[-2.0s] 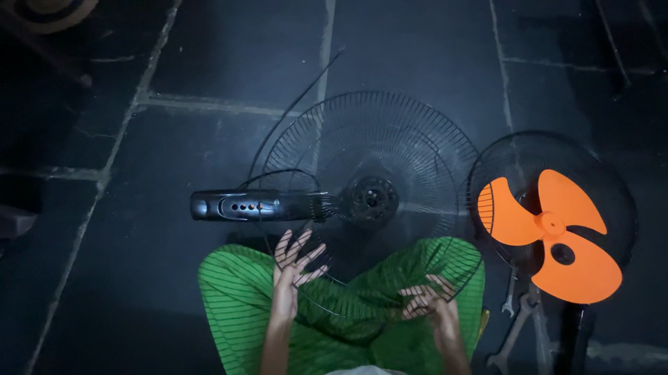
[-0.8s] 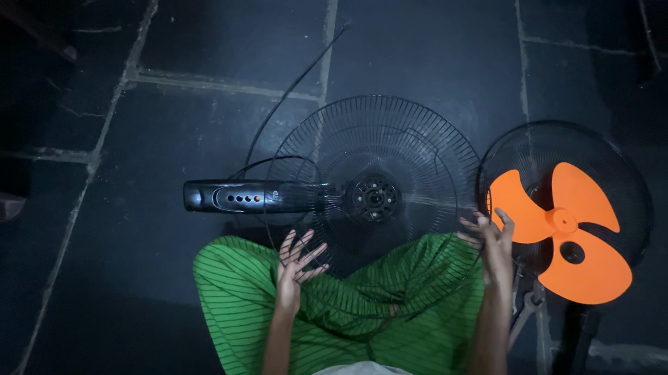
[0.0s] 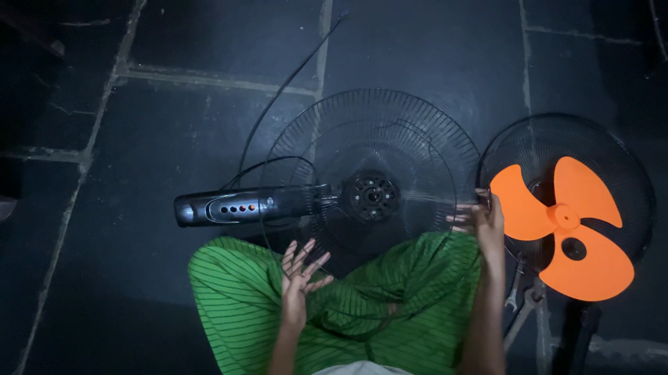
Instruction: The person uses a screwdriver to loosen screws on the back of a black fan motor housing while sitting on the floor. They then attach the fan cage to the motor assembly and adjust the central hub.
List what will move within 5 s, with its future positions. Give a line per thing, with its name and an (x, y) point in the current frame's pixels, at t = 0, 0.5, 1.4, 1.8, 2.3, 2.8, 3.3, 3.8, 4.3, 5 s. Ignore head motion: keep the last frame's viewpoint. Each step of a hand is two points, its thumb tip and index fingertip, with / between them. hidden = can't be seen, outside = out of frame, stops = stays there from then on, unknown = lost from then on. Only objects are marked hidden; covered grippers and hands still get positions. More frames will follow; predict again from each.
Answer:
black wire rear fan cage: (372, 202) (374, 204) (374, 211) stops
black fan motor assembly with control column: (290, 201) (290, 200) (298, 182) stops
left hand: (301, 268)/(294, 240) (281, 241)/(281, 222) (287, 253)/(276, 221) (282, 248)/(275, 218) (270, 219)/(277, 192) (271, 207)/(281, 189) (269, 206)/(280, 188) (270, 203)/(280, 186) (270, 198)/(282, 184) (276, 185)/(293, 182)
right hand: (477, 205)/(478, 191) (471, 250)/(480, 236) (487, 242)/(500, 234) (488, 225)/(487, 207) (472, 266)/(479, 248) (471, 276)/(481, 258) (471, 277)/(477, 257) (467, 276)/(480, 255) (467, 280)/(479, 259) (465, 280)/(478, 262)

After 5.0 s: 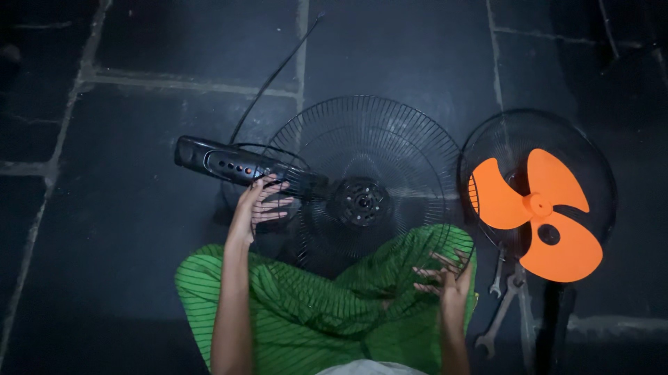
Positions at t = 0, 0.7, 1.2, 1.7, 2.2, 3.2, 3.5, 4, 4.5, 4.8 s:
black wire rear fan cage: (360, 207) (366, 207) (338, 194) (333, 195) (346, 197) (368, 205) (368, 205) (368, 205) (368, 205) (368, 197)
black fan motor assembly with control column: (283, 179) (289, 175) (268, 170) (266, 171) (280, 170) (288, 180) (288, 180) (288, 180) (288, 180) (293, 171)
black plastic lock nut: hidden hidden hidden hidden hidden (377, 274) (372, 280) (387, 278) (417, 232) (385, 198)
left hand: (258, 180)/(275, 177) (239, 181)/(263, 174) (208, 214)/(221, 204) (217, 213)/(221, 205) (231, 207)/(231, 199) (364, 285)/(368, 263) (353, 288)/(365, 271) (371, 309)/(360, 275) (268, 257)/(255, 235) (252, 203)/(272, 189)
right hand: (446, 268)/(458, 249) (476, 266)/(476, 253) (541, 294)/(539, 288) (502, 235)/(509, 230) (508, 226)/(520, 219) (379, 294)/(411, 265) (370, 299)/(407, 271) (390, 304)/(385, 256) (413, 247)/(428, 213) (385, 217)/(388, 178)

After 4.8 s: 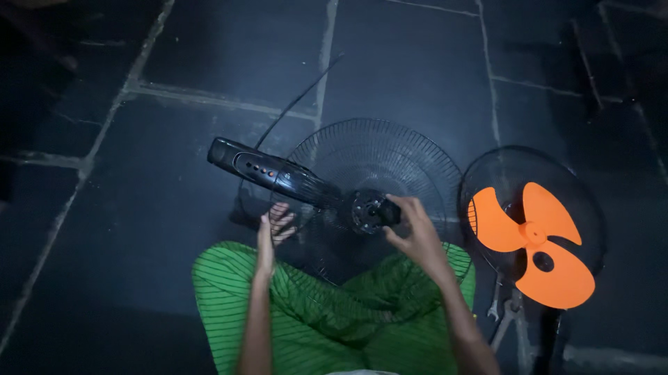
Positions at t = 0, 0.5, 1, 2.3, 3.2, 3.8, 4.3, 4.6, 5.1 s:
right hand: (386, 232)/(390, 196) (376, 219)/(373, 188) (380, 222)/(371, 194) (365, 217)/(386, 195) (382, 221)/(378, 193) (380, 221)/(399, 179) (383, 218)/(390, 181) (373, 225)/(395, 185) (373, 220)/(389, 174)

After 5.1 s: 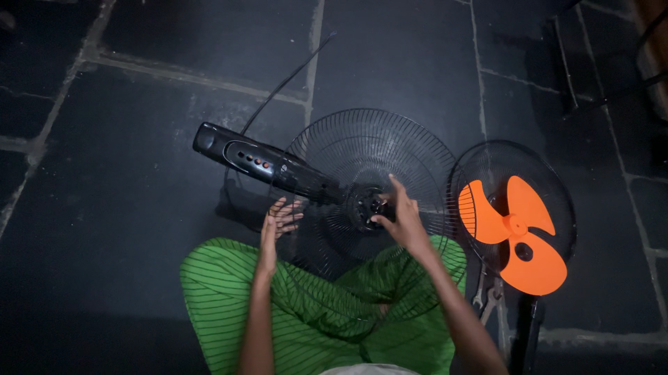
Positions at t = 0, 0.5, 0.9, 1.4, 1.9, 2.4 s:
right hand: (371, 221)/(392, 174) (376, 227)/(386, 179) (371, 225)/(397, 182) (368, 224)/(388, 176) (378, 226)/(383, 180) (365, 206)/(402, 173)

